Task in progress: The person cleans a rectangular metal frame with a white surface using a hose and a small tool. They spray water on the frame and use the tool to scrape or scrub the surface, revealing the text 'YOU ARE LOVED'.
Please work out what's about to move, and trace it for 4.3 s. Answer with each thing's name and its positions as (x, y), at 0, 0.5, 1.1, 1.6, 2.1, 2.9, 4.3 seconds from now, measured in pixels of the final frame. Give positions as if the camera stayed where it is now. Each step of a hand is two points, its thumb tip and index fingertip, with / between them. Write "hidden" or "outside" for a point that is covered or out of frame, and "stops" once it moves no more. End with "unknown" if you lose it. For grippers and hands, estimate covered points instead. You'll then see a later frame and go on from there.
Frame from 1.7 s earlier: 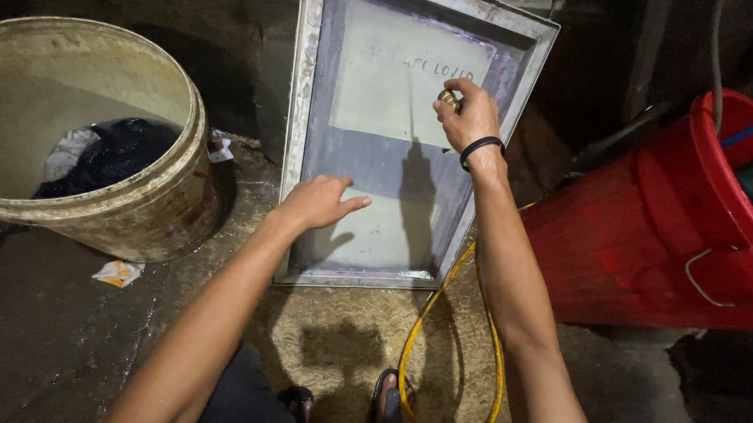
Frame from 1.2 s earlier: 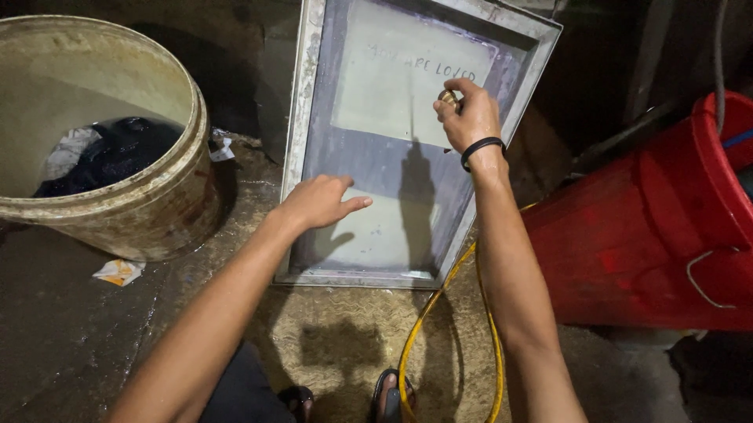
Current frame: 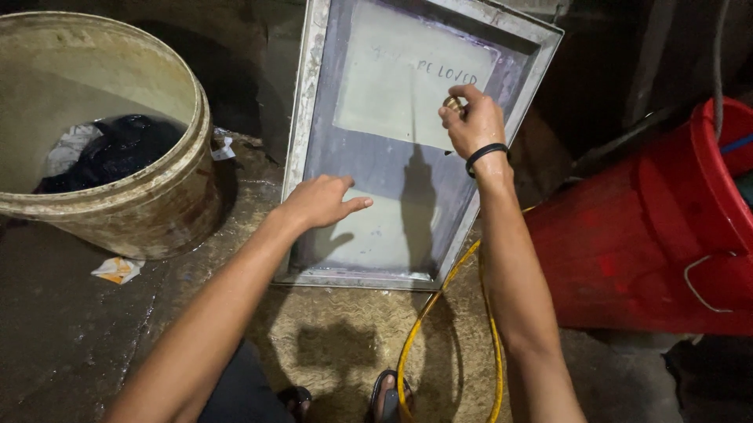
yellow hose with brass spray nozzle: (453, 105) (440, 103) (443, 102) (436, 104) (438, 100) (437, 100) (431, 104)
right hand: (441, 112)/(448, 95) (430, 110)/(436, 92) (431, 109)/(438, 92) (424, 113)/(429, 93) (426, 107)/(432, 90) (425, 107)/(431, 90) (421, 111)/(428, 92)

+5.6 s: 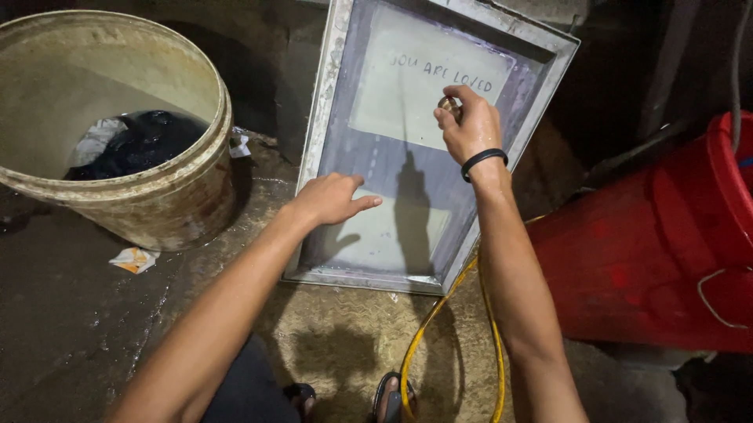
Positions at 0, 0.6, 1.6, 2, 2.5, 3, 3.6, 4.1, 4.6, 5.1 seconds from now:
yellow hose with brass spray nozzle: (448, 106) (440, 104) (445, 106) (444, 110) (443, 110) (447, 105) (453, 110) (436, 168) (409, 288) (410, 264)
left hand: (380, 201)/(360, 188) (379, 200)/(359, 189) (377, 202)/(359, 190) (378, 202)/(360, 190) (378, 201)/(360, 191) (378, 203)/(359, 192) (378, 203)/(360, 192) (376, 204)/(359, 190) (340, 245)/(331, 240) (351, 265)/(341, 257)
right hand: (440, 111)/(445, 93) (432, 110)/(438, 92) (436, 112)/(442, 94) (435, 115)/(441, 98) (433, 117)/(439, 99) (437, 112)/(442, 93) (441, 116)/(447, 98) (429, 173)/(427, 160) (406, 299)/(405, 296) (408, 271)/(408, 256)

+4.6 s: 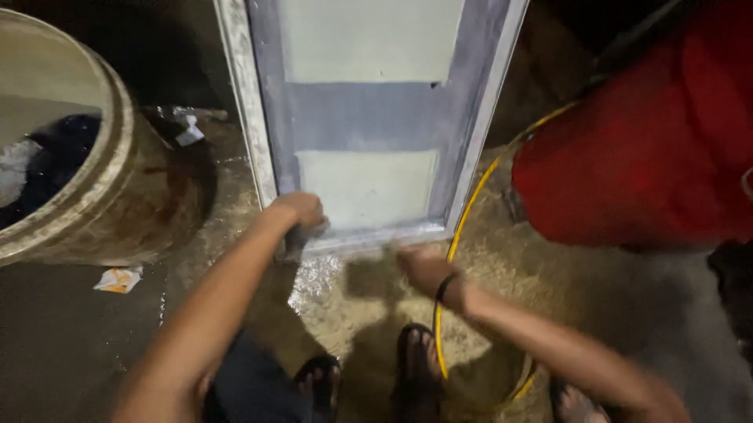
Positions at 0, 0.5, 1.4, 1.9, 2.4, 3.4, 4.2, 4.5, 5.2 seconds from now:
yellow hose with brass spray nozzle: (404, 255) (399, 229) (389, 213) stops
left hand: (325, 221)/(316, 217) (339, 241)/(329, 234) (337, 229)/(328, 214) stops
right hand: (402, 267)/(401, 263) (398, 239)/(396, 221) (388, 221)/(392, 213) (387, 222)/(391, 213) (389, 223)/(390, 214) (387, 222)/(390, 212) (390, 218)/(393, 211) (391, 219)/(396, 211) (391, 219)/(398, 215)

